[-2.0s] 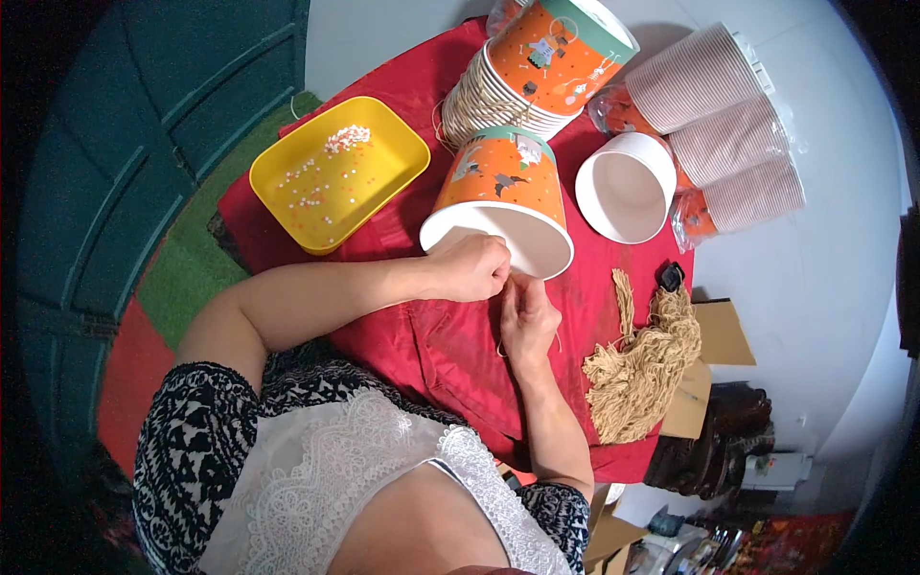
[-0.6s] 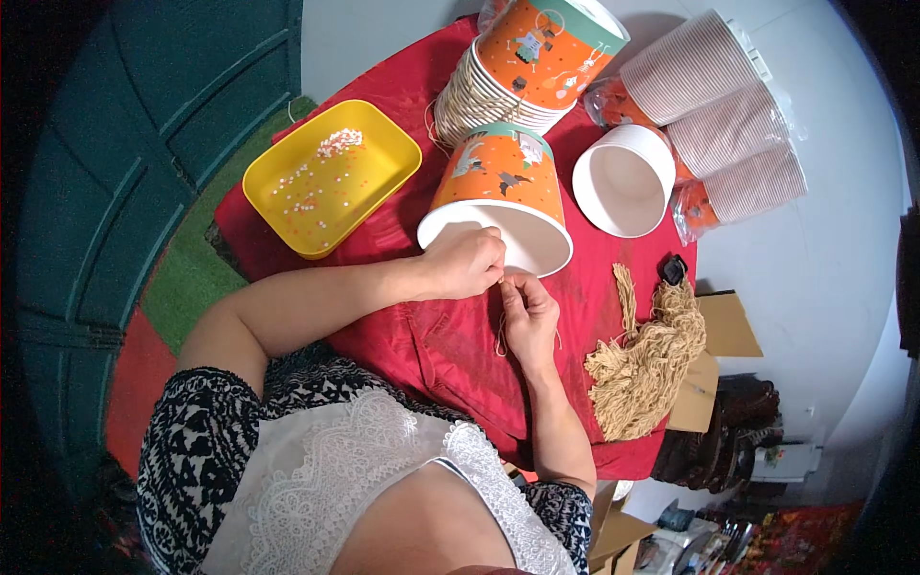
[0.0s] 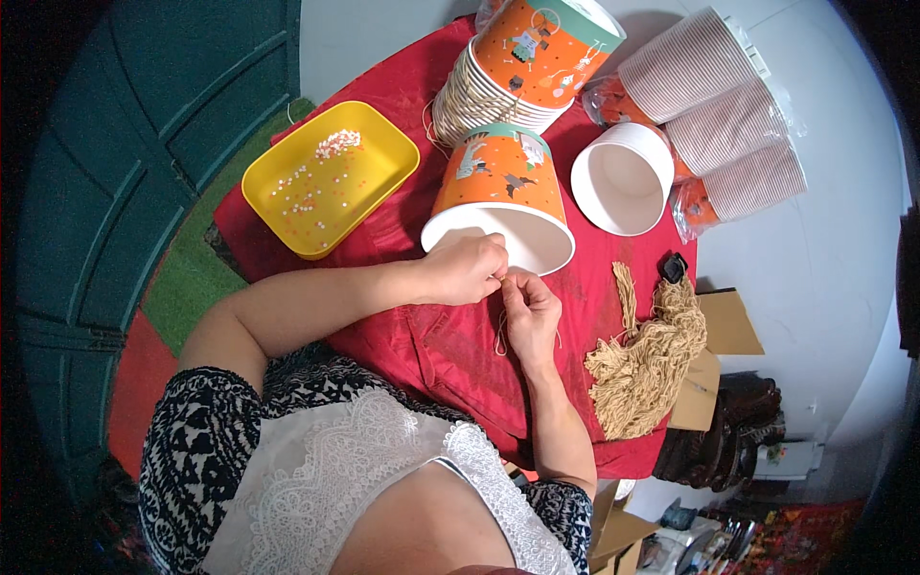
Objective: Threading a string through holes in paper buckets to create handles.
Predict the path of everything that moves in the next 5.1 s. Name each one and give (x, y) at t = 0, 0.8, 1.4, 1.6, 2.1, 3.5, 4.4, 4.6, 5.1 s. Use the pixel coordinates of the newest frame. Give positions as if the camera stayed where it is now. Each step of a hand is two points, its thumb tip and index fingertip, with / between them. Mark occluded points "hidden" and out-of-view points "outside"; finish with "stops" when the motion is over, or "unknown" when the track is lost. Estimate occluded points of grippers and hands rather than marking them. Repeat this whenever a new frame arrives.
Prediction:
orange Halloween paper bucket: (499, 196) (499, 194) (494, 193) (490, 195) (488, 193) (494, 197) (495, 199) (497, 198) (503, 214)
piece of tan twine: (503, 283) (505, 279) (506, 279) (504, 280) (505, 284) (504, 289) (497, 290) (497, 331) (537, 327)
left hand: (491, 280)/(491, 275) (494, 279)/(494, 273) (493, 270)/(489, 271) (492, 270)/(490, 271) (492, 264)/(490, 268) (486, 287)/(486, 273) (487, 269)/(482, 267) (483, 267)/(479, 267) (509, 348)/(497, 332)

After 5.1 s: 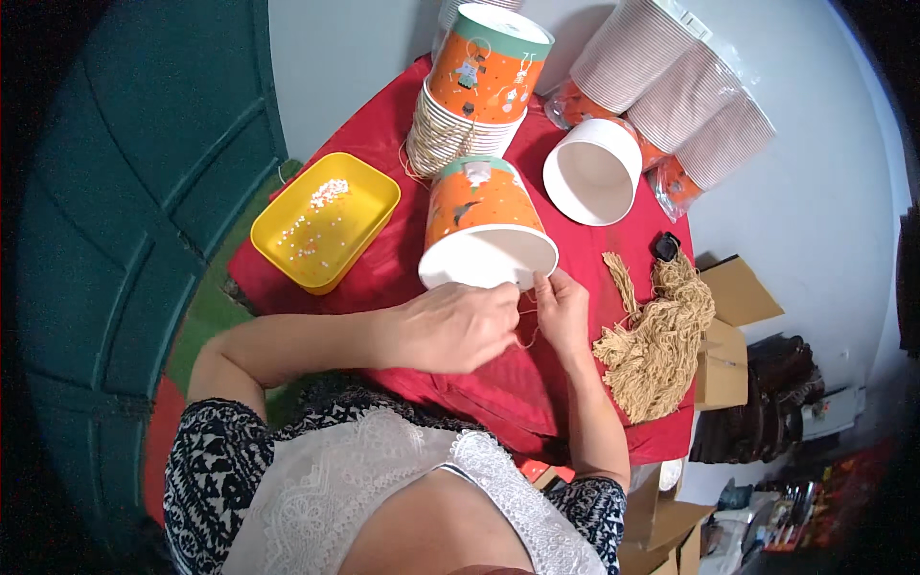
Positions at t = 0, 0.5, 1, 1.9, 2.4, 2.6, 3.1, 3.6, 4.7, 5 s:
orange Halloween paper bucket: (484, 227) (466, 279) (503, 222) (488, 253) stops
piece of tan twine: (529, 319) (550, 319) (590, 291) (552, 308) (552, 311) (558, 312) (526, 313) (525, 301) (513, 295) (518, 294)
left hand: (507, 343)/(494, 331) (399, 330)/(416, 309) (435, 292)/(433, 284) (464, 339)/(480, 309) (497, 377)/(505, 365) (491, 371)/(489, 365) (484, 368)/(476, 361) (471, 318)/(465, 310) (457, 287)/(451, 281) (482, 286)/(496, 283)
right hand: (537, 272)/(537, 282) (540, 269)/(559, 278) (592, 337)/(590, 345) (609, 362)/(587, 368) (599, 352)/(577, 363) (570, 345)/(567, 323) (495, 374)/(493, 365) (506, 355)/(511, 365) (491, 331)/(496, 347) (485, 324)/(495, 335)

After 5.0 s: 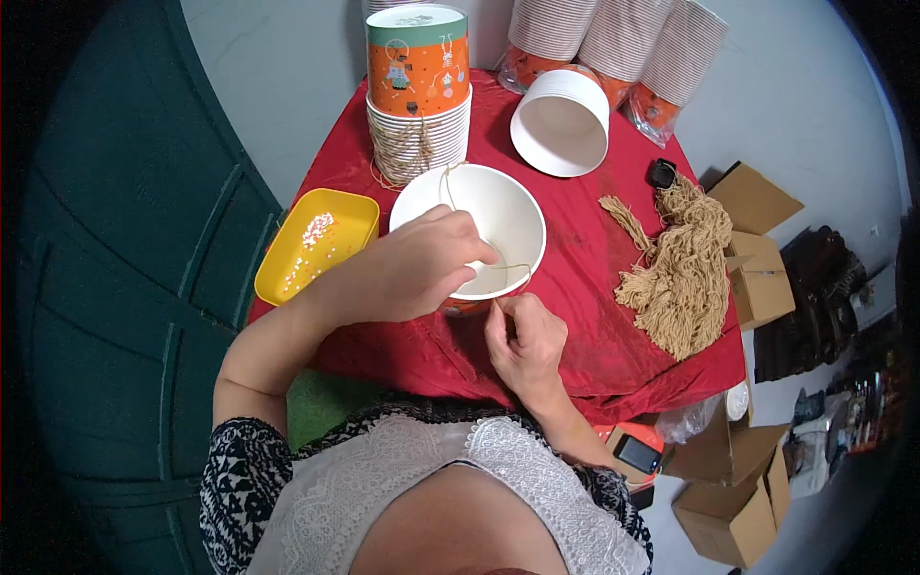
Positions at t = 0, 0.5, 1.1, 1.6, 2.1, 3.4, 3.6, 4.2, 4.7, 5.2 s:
orange Halloween paper bucket: (469, 234) (468, 235) (465, 240) (475, 191) (487, 210) (466, 208) stops
piece of tan twine: (515, 266) (516, 271) (498, 290) (504, 237) (487, 212) (472, 240) (471, 238) (467, 281) (467, 287) (468, 279)
left hand: (472, 269)/(485, 262) (488, 291)/(477, 292) (486, 299)/(469, 298) (480, 269)/(472, 264) (482, 284)/(481, 278) (492, 284)/(485, 279) (498, 281)/(487, 278) (492, 275)/(485, 275) (490, 279)/(484, 278) (485, 277)/(479, 273)
right hand: (493, 305)/(504, 313) (492, 308)/(503, 314) (526, 332)/(522, 294) (523, 276)/(520, 262) (514, 290)/(516, 283) (520, 274)/(516, 261) (499, 302)/(485, 279) (505, 277)/(509, 268) (499, 282)/(495, 272) (497, 280)/(498, 287)

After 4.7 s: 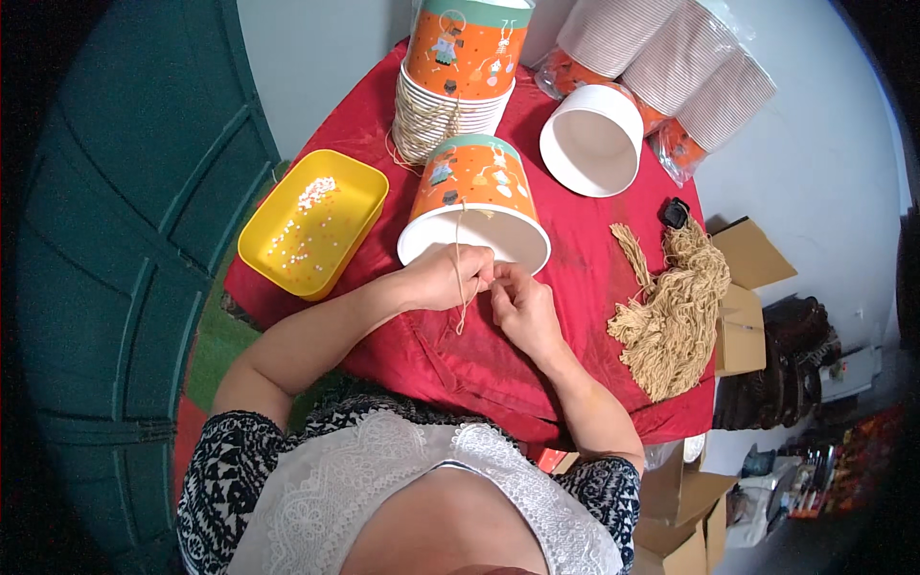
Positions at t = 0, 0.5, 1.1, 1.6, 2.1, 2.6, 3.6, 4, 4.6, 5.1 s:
piece of tan twine: (461, 285) (465, 277) (459, 271) (469, 272) (475, 263) (472, 262) (472, 258) (468, 250) (469, 249) (477, 248)
left hand: (487, 282)/(481, 280) (482, 279)/(477, 273) (477, 279)/(475, 273) (483, 275)/(484, 271) (481, 275)/(488, 263) (483, 266)/(478, 259) (478, 269)/(475, 265) (473, 262)/(473, 260) (476, 266)/(465, 264) (491, 266)/(488, 273)

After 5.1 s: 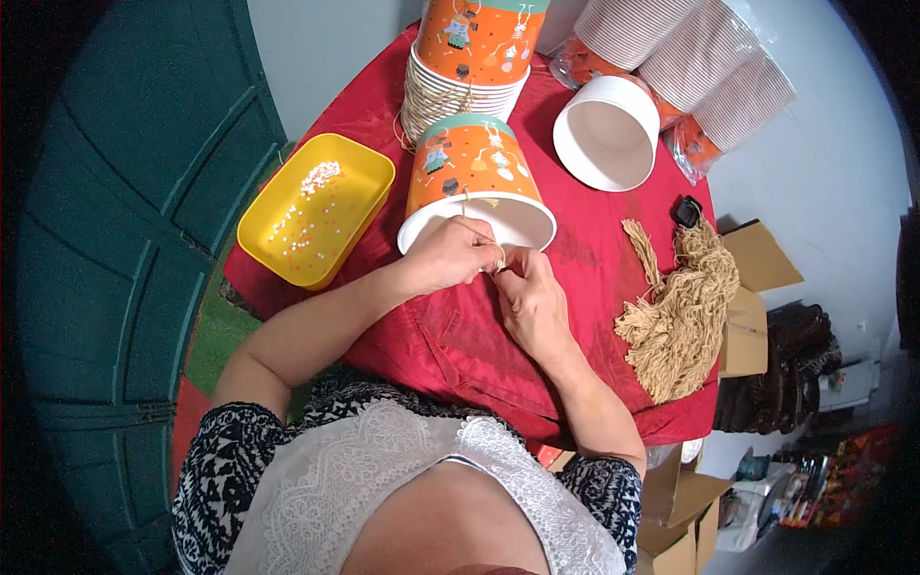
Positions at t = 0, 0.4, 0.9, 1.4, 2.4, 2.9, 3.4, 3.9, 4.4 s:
piece of tan twine: (484, 239) (490, 239) (492, 239) (491, 240) (481, 259) (488, 259) (489, 258) stops
right hand: (506, 288)/(503, 276) (509, 284)/(506, 275) (501, 281)/(503, 275) (506, 273)/(515, 246) (526, 268)/(526, 274) (508, 272)/(509, 262) stops

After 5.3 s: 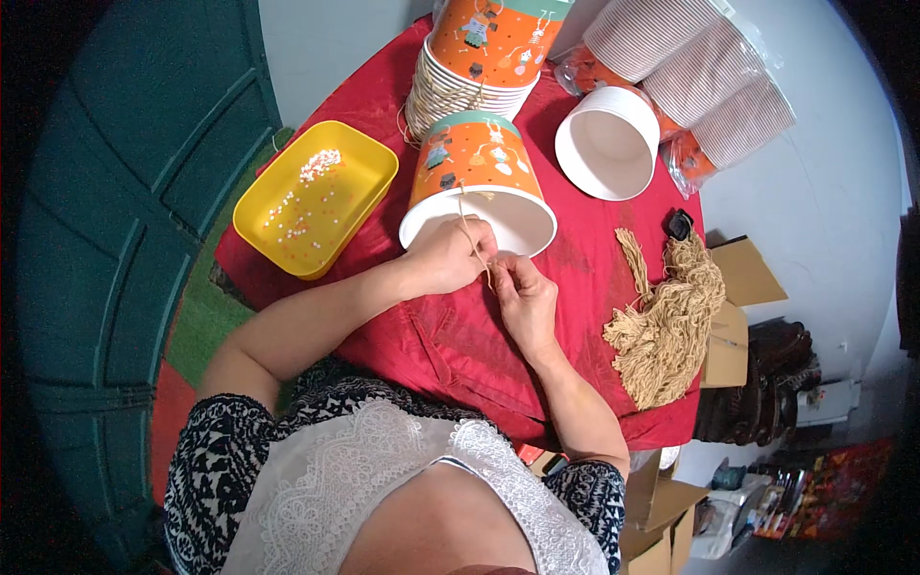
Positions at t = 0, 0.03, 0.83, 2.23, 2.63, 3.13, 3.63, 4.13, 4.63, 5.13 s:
left hand: (486, 253)/(484, 252) (485, 253)/(482, 251) (481, 264)/(475, 265) (482, 260)/(476, 262) (479, 264)/(474, 263) (475, 271)/(472, 268) (475, 264)/(471, 265) (472, 267)/(469, 266) stops

